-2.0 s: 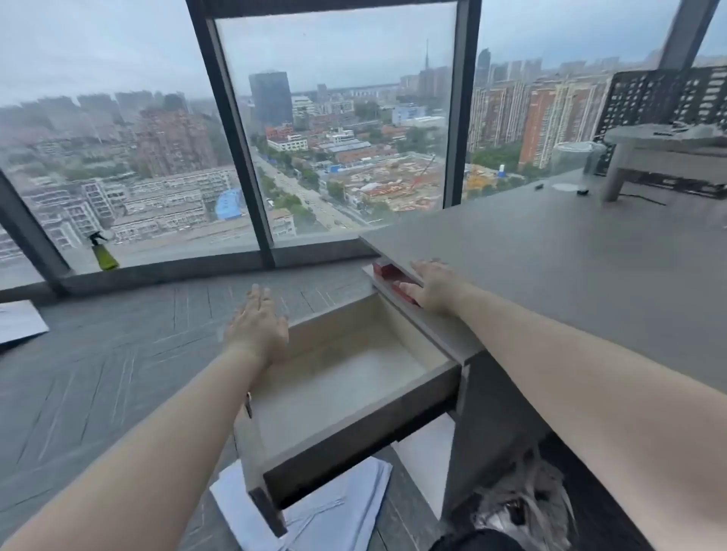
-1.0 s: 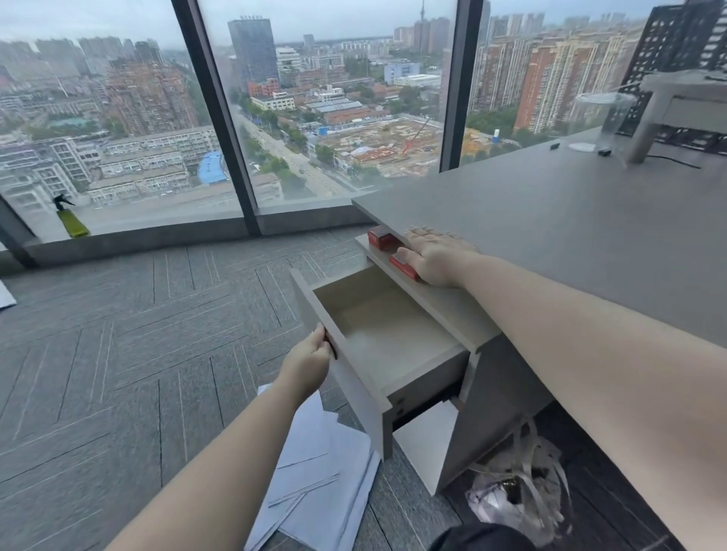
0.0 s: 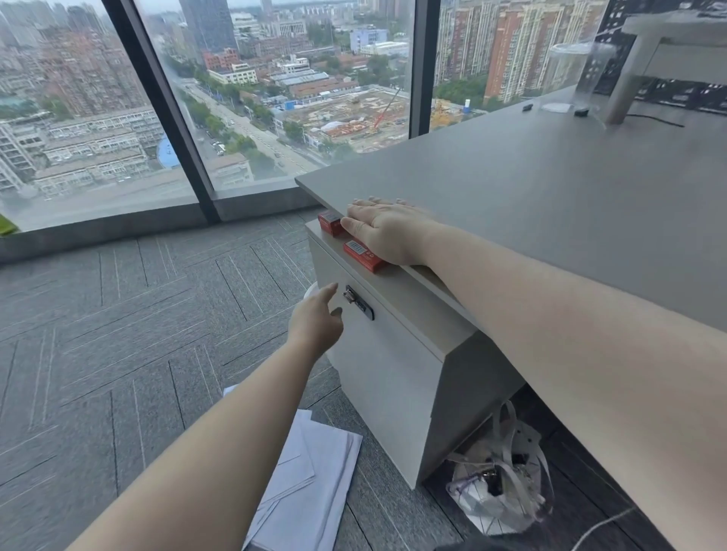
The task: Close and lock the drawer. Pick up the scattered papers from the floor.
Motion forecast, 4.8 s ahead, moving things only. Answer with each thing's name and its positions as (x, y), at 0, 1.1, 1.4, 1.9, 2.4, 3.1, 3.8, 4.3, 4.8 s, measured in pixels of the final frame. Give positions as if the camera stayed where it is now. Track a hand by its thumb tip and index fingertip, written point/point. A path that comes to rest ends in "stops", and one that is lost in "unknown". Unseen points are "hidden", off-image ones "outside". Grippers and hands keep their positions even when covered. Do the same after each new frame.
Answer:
stack of white papers: (301, 471) (301, 471) (301, 471) (301, 471) (301, 471) (281, 483) (293, 501) (292, 495) (311, 521)
left hand: (336, 310)/(334, 281) (344, 290)/(340, 302) (345, 294)/(341, 301) (243, 345)/(238, 345) (202, 448)/(191, 449) (223, 497)/(189, 513) (249, 476)/(236, 497) (240, 488)/(236, 483) (257, 510)/(248, 512)
right hand: (343, 217)/(348, 204) (342, 222)/(347, 207) (340, 223)/(348, 214) (254, 270)/(268, 266) (263, 398)/(278, 388) (293, 444)/(315, 419) (283, 460)/(308, 443) (298, 450)/(298, 447) (306, 478)/(322, 472)

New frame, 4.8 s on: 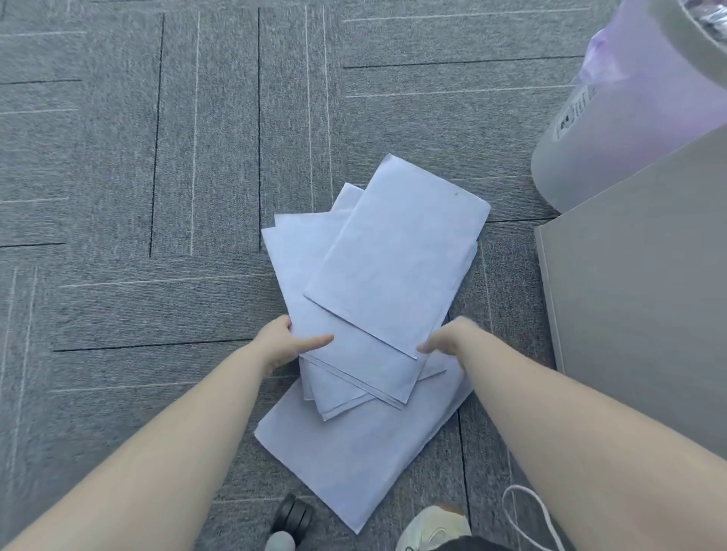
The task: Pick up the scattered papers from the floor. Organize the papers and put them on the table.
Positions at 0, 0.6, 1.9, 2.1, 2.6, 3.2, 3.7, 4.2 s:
left hand: (333, 337)/(317, 322) (347, 325)/(339, 318) unknown
right hand: (419, 335)/(439, 334) (407, 336)/(419, 326) unknown

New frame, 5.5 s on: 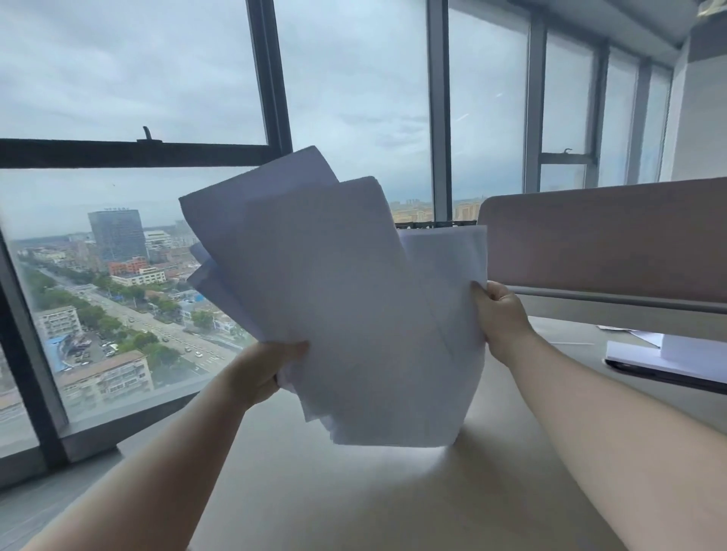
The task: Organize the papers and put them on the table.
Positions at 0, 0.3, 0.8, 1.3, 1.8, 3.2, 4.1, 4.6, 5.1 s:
stack of white papers: (352, 312) (372, 316) (376, 312) (391, 308) (385, 309) (408, 325) (415, 318) (444, 369) (439, 403)
left hand: (314, 349)/(320, 336) (335, 362)/(339, 341) (349, 348)/(350, 332) (360, 365)/(373, 337) (347, 336)/(349, 311) (377, 300)/(382, 298) (371, 306)/(375, 318) (376, 369)/(372, 374) (367, 386)/(364, 391)
right hand: (468, 284)/(458, 295) (452, 259)/(433, 276) (416, 311)/(413, 297) (444, 303)/(421, 296) (431, 298)/(431, 279) (431, 279)/(441, 266) (447, 303)/(445, 308) (479, 349)/(483, 350) (482, 382)/(489, 384)

